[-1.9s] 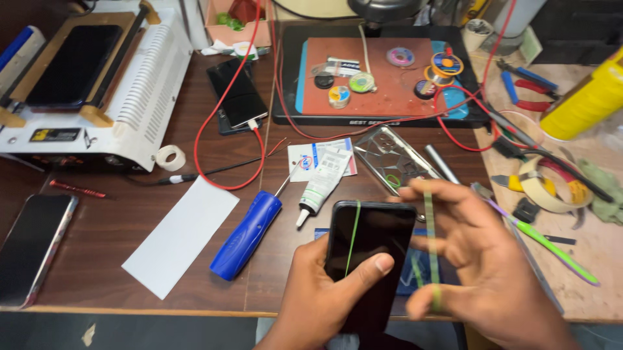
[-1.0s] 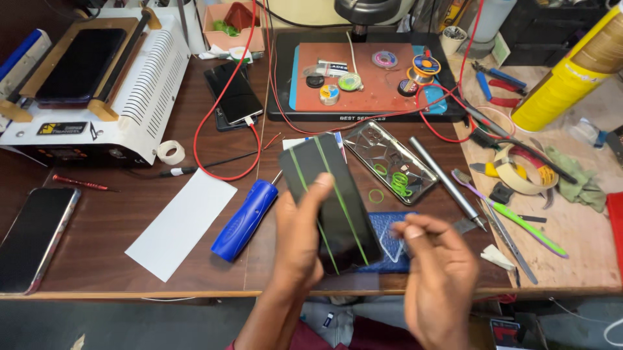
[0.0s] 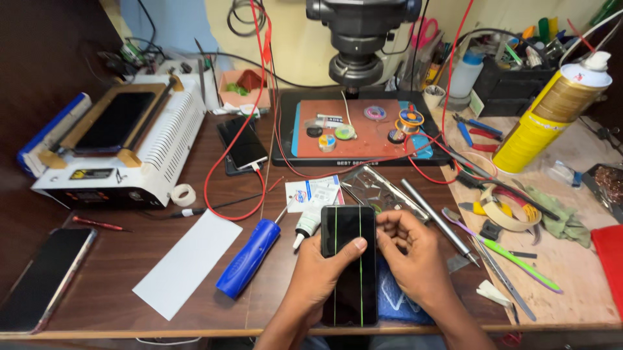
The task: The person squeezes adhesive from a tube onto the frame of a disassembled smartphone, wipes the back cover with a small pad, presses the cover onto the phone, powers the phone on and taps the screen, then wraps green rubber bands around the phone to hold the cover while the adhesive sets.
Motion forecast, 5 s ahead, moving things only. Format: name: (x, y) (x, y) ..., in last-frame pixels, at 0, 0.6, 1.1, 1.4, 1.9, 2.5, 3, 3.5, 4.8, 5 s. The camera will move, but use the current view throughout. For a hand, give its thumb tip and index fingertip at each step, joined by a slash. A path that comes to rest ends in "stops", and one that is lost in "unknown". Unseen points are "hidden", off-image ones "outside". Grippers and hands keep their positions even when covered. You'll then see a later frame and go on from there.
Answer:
black smartphone: (349, 265) (362, 296) (356, 330) (322, 278) (352, 324) (335, 288) (328, 283) (339, 293) (357, 247) (371, 249)
green rubber band: (336, 265) (343, 285) (347, 312) (305, 266) (368, 308) (326, 277) (316, 271) (321, 278) (341, 231) (354, 232)
green rubber band: (361, 265) (372, 299) (361, 348) (330, 281) (348, 349) (345, 298) (337, 290) (343, 300) (360, 240) (379, 247)
green rubber band: hidden (434, 247) (389, 308) (397, 251) (390, 286) (360, 250) (345, 243) (353, 248) (364, 196) (379, 206)
green rubber band: hidden hidden hidden hidden hidden hidden (368, 209) (405, 260) (405, 249) (420, 252)
left hand: (364, 244)/(364, 239) (383, 278)/(384, 269) (379, 346)/(376, 326) (340, 255)/(344, 256) (386, 339)/(376, 317) (364, 284)/(356, 281) (349, 274)/(348, 270) (353, 275)/(362, 261) (354, 247)/(366, 252) (374, 266)/(377, 261)
right hand: (376, 235)/(375, 223) (449, 267)/(429, 219) outside/(370, 276) (518, 276)/(507, 275) (392, 339)/(363, 272) (390, 204)/(383, 197) (372, 216)/(373, 208) (394, 268)/(390, 265) outside/(536, 259) (531, 271)/(446, 219)

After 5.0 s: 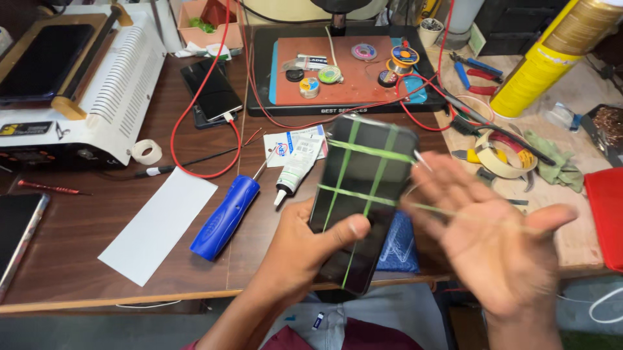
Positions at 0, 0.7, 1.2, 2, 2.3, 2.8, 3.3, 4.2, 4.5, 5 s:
black smartphone: (360, 204) (385, 278) (356, 224) (324, 221) (346, 225) (358, 249) (346, 273) (353, 235) (366, 305) (362, 315)
green rubber band: (340, 185) (375, 271) (368, 207) (338, 213) (362, 215) (369, 243) (366, 279) (368, 234) (384, 313) (379, 328)
green rubber band: (370, 202) (390, 295) (343, 222) (307, 214) (330, 216) (337, 235) (333, 258) (336, 226) (370, 300) (362, 303)
green rubber band: (371, 152) (428, 256) (386, 267) (338, 272) (355, 279) (347, 315) (301, 331) (340, 297) (332, 303) (317, 314)
green rubber band: (419, 205) (393, 268) (368, 239) (347, 236) (368, 245) (367, 284) (338, 316) (361, 271) (354, 276) (342, 284)
green rubber band: hidden hidden hidden (386, 160) (399, 171) (428, 198) (476, 241) (412, 204) (421, 278) (396, 294)
left hand: (364, 225)/(367, 218) (374, 312)/(351, 289) (323, 218)/(345, 201) (342, 219)/(343, 212) (364, 227)/(365, 215) (365, 258)/(376, 244) (353, 303)/(360, 278) (363, 254)/(365, 241) (364, 331)/(368, 299) (363, 343)/(362, 317)
right hand: (564, 225)/(449, 165) (400, 273)/(395, 263) (405, 224)/(382, 224) (390, 165)/(389, 162) (388, 208)/(382, 211) (402, 220)/(381, 212) (455, 289)/(444, 187) (560, 228)/(485, 172) (416, 339)/(376, 243) (407, 264)/(401, 253)

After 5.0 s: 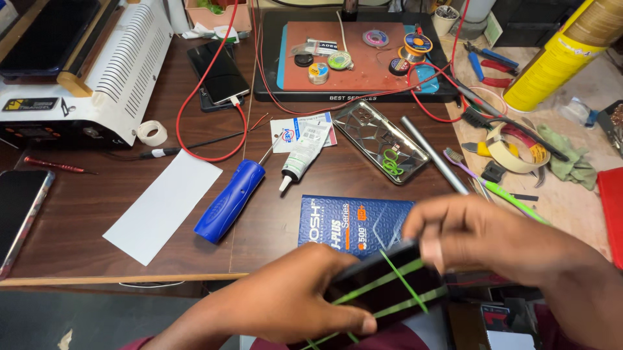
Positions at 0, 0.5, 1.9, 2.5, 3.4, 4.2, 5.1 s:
black smartphone: (368, 299) (328, 251) (333, 238) (339, 245) (391, 294) (353, 230) (384, 279)
green rubber band: (385, 313) (341, 246) (346, 232) (351, 240) (411, 313) (358, 223) (398, 292)
green rubber band: (368, 288) (311, 232) (316, 227) (318, 230) (381, 278) (328, 215) (374, 273)
green rubber band: (322, 297) (308, 306) (325, 293) (325, 311) hidden (329, 288) hidden
green rubber band: (348, 268) (336, 275) (345, 261) (347, 278) (368, 338) (355, 255) hidden
green rubber band: (404, 280) (344, 199) (343, 186) (351, 194) (428, 273) (365, 172) (418, 261)
green rubber band: hidden hidden hidden hidden (451, 264) (415, 252) (458, 259)
left hand: (369, 327)/(367, 302) (339, 251)/(339, 244) (345, 235)/(350, 222) (346, 254)/(355, 236) (384, 326)/(391, 315) (352, 226)/(362, 238) (377, 304)/(367, 293)
right hand: (415, 251)/(409, 241) (392, 153)/(389, 151) (375, 221)/(376, 207) (387, 227)/(378, 218) (453, 329)/(414, 225) (548, 319)/(514, 298) (439, 282)/(386, 215)

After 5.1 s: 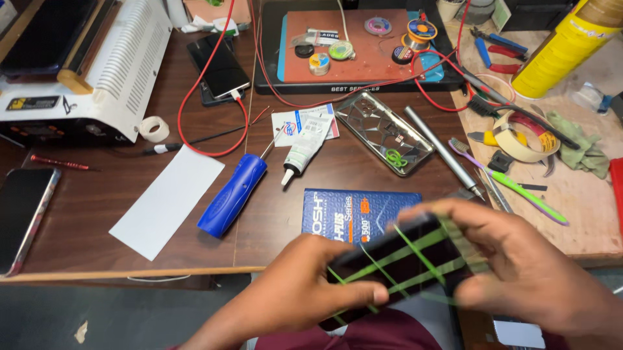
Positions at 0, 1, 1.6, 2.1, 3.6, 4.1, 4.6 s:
black smartphone: (385, 272) (355, 249) (341, 258) (355, 260) (352, 262) (360, 263) (364, 263)
green rubber band: (399, 286) (365, 252) (353, 257) (365, 258) (361, 258) (373, 261) (377, 261)
green rubber band: (375, 266) (334, 237) (324, 238) (334, 251) (331, 242) (340, 246) (344, 244)
green rubber band: hidden (336, 307) (328, 318) (347, 323) (346, 325) (354, 329) (358, 328)
green rubber band: hidden (358, 276) (339, 286) (357, 286) (353, 288) (362, 294) (367, 294)
green rubber band: (420, 255) (366, 203) (349, 213) (361, 209) (354, 209) (365, 219) (368, 225)
green rubber band: (458, 253) (354, 235) (352, 250) (367, 248) (366, 253) (377, 261) (382, 261)
green rubber band: hidden (392, 155) (408, 157) hidden (391, 243) hidden hidden
left hand: (377, 298)/(368, 287) (346, 255)/(355, 233) (334, 238)/(352, 242) (346, 235)/(364, 247) (347, 242)/(367, 241) (359, 249)/(371, 246) (364, 249)/(374, 250)
right hand: (437, 277)/(385, 208) (399, 155)/(391, 145) (424, 160)/(424, 153) (396, 234)/(397, 232) (395, 255)/(403, 229) (409, 245)/(414, 227) (416, 251)/(419, 237)

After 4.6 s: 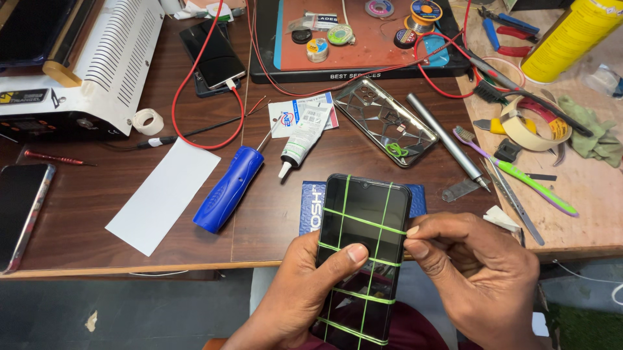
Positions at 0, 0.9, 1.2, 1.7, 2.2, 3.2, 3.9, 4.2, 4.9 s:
black smartphone: (360, 262) (406, 289) (408, 295) (411, 298) outside outside (364, 295) (360, 295) (380, 344)
green rubber band: (375, 261) (422, 304) (422, 307) (425, 312) hidden hidden (383, 301) (373, 304) (416, 337)
green rubber band: (340, 243) (391, 277) (392, 286) (395, 290) hidden hidden (349, 277) (335, 281) (370, 332)
green rubber band: (363, 296) hidden hidden hidden hidden hidden (355, 340) hidden hidden
green rubber band: (365, 222) (421, 273) (415, 277) (418, 286) outside outside (372, 273) (362, 283) (366, 340)
green rubber band: (380, 261) (371, 284) (371, 291) (372, 296) outside outside (379, 311) (361, 329) (328, 338)
green rubber band: hidden hidden hidden hidden hidden hidden hidden (418, 296) (382, 306)
left hand: (360, 249)/(371, 248) (404, 306)/(409, 302) (395, 318)/(399, 310) (401, 324)/(397, 323) outside outside (362, 298)/(379, 285) (344, 306)/(372, 290) outside
right hand: (416, 249)/(419, 234) (524, 226)/(395, 201) (504, 247)/(410, 215) (541, 251)/(401, 208) outside (404, 328)/(393, 328) (408, 293)/(396, 273) (434, 288)/(424, 289) outside/(362, 283)

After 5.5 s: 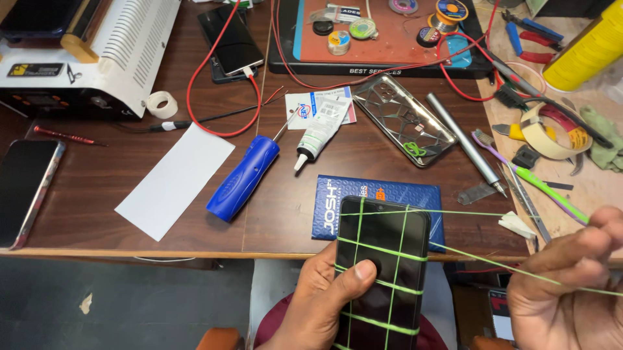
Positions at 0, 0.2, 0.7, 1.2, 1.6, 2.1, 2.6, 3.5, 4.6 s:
black smartphone: (380, 280) (383, 277) (395, 335) outside outside (358, 265) (352, 205) (364, 204) (361, 209)
green rubber band: (395, 277) (402, 273) outside (395, 326) (384, 303) (371, 274) (368, 205) (383, 203) (378, 201)
green rubber band: (355, 258) (360, 255) (395, 325) (400, 348) outside (339, 257) (330, 205) (342, 206) (341, 217)
green rubber band: hidden (381, 344) hidden hidden hidden (340, 333) (358, 270) (382, 270) (398, 264)
green rubber band: (380, 324) (389, 311) hidden hidden hidden (356, 292) (354, 229) (373, 241) (382, 240)
green rubber band: (382, 250) (385, 245) (408, 331) (405, 349) outside (372, 221) (348, 158) (354, 165) (340, 176)
green rubber band: (389, 285) (396, 277) (367, 325) (368, 344) (374, 348) (370, 253) (351, 188) (361, 194) (357, 201)
green rubber band: (467, 233) (473, 235) (443, 298) (428, 345) outside (379, 197) (344, 135) (347, 139) (328, 154)
left hand: (371, 267)/(386, 238) (374, 263)/(386, 235) (391, 349)/(393, 324) outside outside (342, 220)/(373, 230) (297, 165)/(345, 164) (302, 182)/(349, 167) (276, 190)/(376, 165)
right hand: (614, 271)/(602, 257) outside/(570, 213) (448, 345)/(404, 276) (428, 335)/(416, 322) (405, 268)/(426, 315) (477, 196)/(430, 216) (393, 296)/(407, 260) (398, 312)/(420, 215) (355, 274)/(427, 194)

